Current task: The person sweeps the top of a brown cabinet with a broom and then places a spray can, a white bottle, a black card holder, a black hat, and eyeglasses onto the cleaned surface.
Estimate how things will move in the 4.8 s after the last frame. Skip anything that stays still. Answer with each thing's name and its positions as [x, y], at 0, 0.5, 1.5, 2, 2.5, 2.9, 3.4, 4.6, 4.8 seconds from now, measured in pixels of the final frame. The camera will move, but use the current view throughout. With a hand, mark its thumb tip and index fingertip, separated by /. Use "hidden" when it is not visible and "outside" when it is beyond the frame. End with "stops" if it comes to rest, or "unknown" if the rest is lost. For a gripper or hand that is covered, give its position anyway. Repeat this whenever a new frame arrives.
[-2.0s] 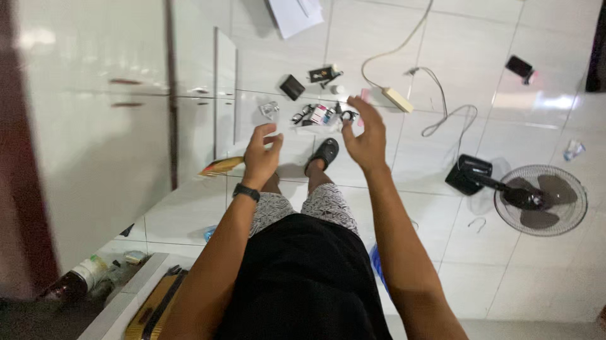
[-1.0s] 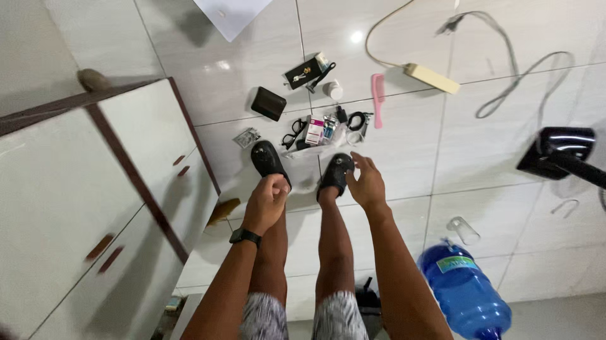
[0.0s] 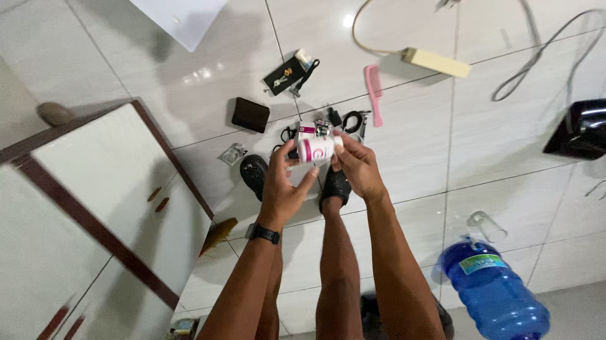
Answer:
white bottle with pink label: [318, 148] outside hidden hidden hidden hidden hidden hidden hidden
left hand: [313, 170]/[294, 144] [326, 339]/[290, 274] unknown
right hand: [338, 145]/[331, 133] [326, 334]/[310, 279] unknown

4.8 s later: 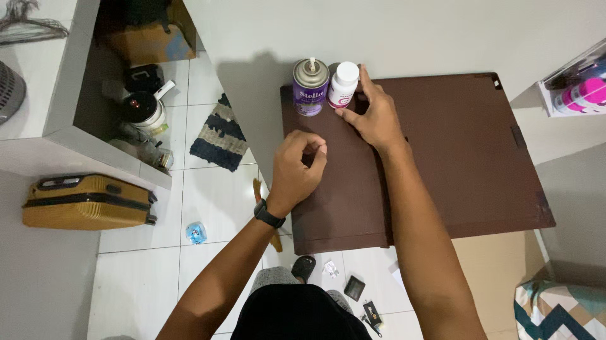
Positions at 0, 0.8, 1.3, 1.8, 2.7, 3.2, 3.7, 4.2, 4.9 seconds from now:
pink and white carton: hidden hidden hidden [373, 266] [373, 266] [373, 266] [373, 266] [367, 265] [391, 293]
left hand: [324, 147]/[321, 145] [335, 146]/[332, 142] [412, 244]/[415, 232] [384, 309]/[392, 302] [349, 258]/[348, 254] [334, 256]/[332, 253] [332, 259]/[333, 255] [338, 263]/[344, 255] [341, 253]/[340, 253]
right hand: [337, 112]/[364, 64] [370, 133]/[406, 81] [460, 254]/[502, 239] outside [356, 298]/[363, 295] [336, 274]/[339, 272] [327, 271]/[329, 270] [337, 264]/[339, 266] [360, 296]/[360, 291]

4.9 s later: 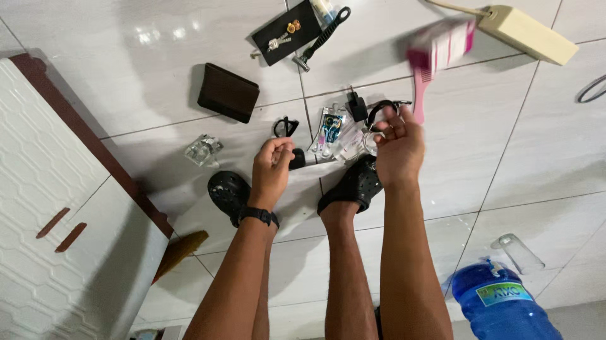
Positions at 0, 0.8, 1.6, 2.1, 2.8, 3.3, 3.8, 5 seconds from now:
pink and white carton: [441, 45] [444, 13] stops
dark brown wallet: [228, 93] [217, 98] [202, 130] [212, 126] [190, 116] [201, 125] stops
black card holder: [286, 33] [286, 33] [286, 33] [286, 33] [292, 73] [261, 133] [234, 231] hidden
small silver keys: [278, 42] [278, 42] [278, 42] [278, 42] [291, 72] [265, 123] hidden hidden
small gold trinket: [294, 26] [294, 26] [294, 26] [294, 26] hidden hidden [270, 197] hidden
left hand: [290, 144]/[292, 141] [259, 119]/[200, 74] [218, 96]/[245, 97] [226, 121]/[228, 131] [239, 122]/[222, 112] [255, 134]/[255, 133] [229, 235]/[238, 220] unknown
right hand: [408, 122]/[398, 112] [334, 156]/[345, 135] [248, 145]/[259, 115] [274, 97]/[274, 81] [294, 81]/[302, 64] [262, 130]/[264, 105] [293, 177]/[267, 173] unknown

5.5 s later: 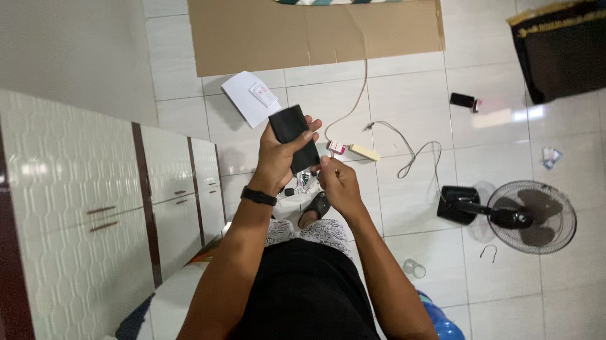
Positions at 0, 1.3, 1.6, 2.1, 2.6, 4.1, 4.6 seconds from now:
black card holder: [294, 138] outside outside outside outside outside outside
left hand: [307, 135]/[297, 114] outside outside outside outside outside outside
right hand: [325, 158]/[314, 174] outside outside outside outside outside outside

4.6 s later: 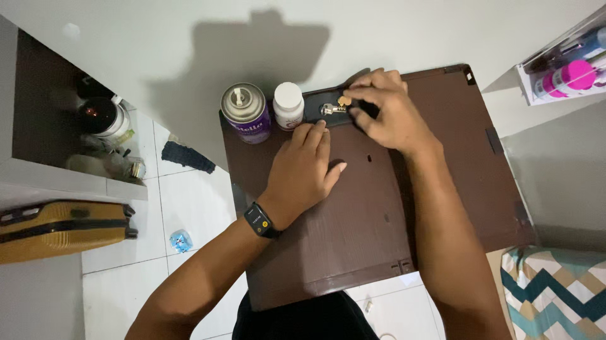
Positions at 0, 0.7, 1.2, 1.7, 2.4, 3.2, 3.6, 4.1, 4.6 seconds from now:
black card holder: [331, 107] [331, 107] [331, 107] [331, 107] [331, 107] [331, 107] [331, 107] [343, 114] [344, 114]
small gold trinket: [345, 100] [346, 104] [347, 107] [347, 107] [353, 104] hidden hidden [347, 113] [347, 113]
left hand: [343, 166]/[324, 130] [341, 165]/[326, 134] [341, 164]/[325, 134] [340, 164]/[326, 136] [341, 164]/[327, 137] [342, 165]/[326, 141] stops
right hand: [355, 113]/[343, 93] [333, 118]/[331, 105] [356, 106]/[350, 94] [347, 112]/[345, 96] [353, 114]/[350, 97] [332, 122]/[325, 111] [335, 123]/[325, 115] [357, 136]/[356, 91] [362, 136]/[354, 87]

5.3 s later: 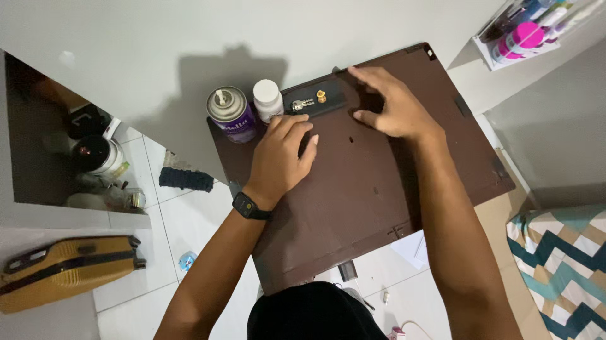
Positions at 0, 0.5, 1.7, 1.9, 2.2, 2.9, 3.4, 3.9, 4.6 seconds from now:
white paper sheets with cards: [412, 250] [412, 250] [412, 250] [412, 250] [412, 250] [412, 250] [423, 204] [435, 227] [485, 223]
black hat: hidden hidden hidden hidden hidden hidden [411, 181] [421, 187] [454, 216]
left hand: [315, 141]/[308, 128] [329, 227]/[332, 210] [421, 310]/[429, 304] outside/[452, 330] [398, 227]/[402, 217] [394, 194]/[387, 186] [402, 187]/[405, 186] [413, 183]/[417, 179] [464, 212]/[461, 211]
right hand: [355, 122]/[348, 70] [468, 224]/[488, 191] [432, 339]/[447, 334] [409, 298]/[428, 290] [412, 270]/[421, 262] [419, 220]/[425, 219] [429, 225]/[425, 226] [427, 245]/[435, 246] [468, 221]/[464, 216]

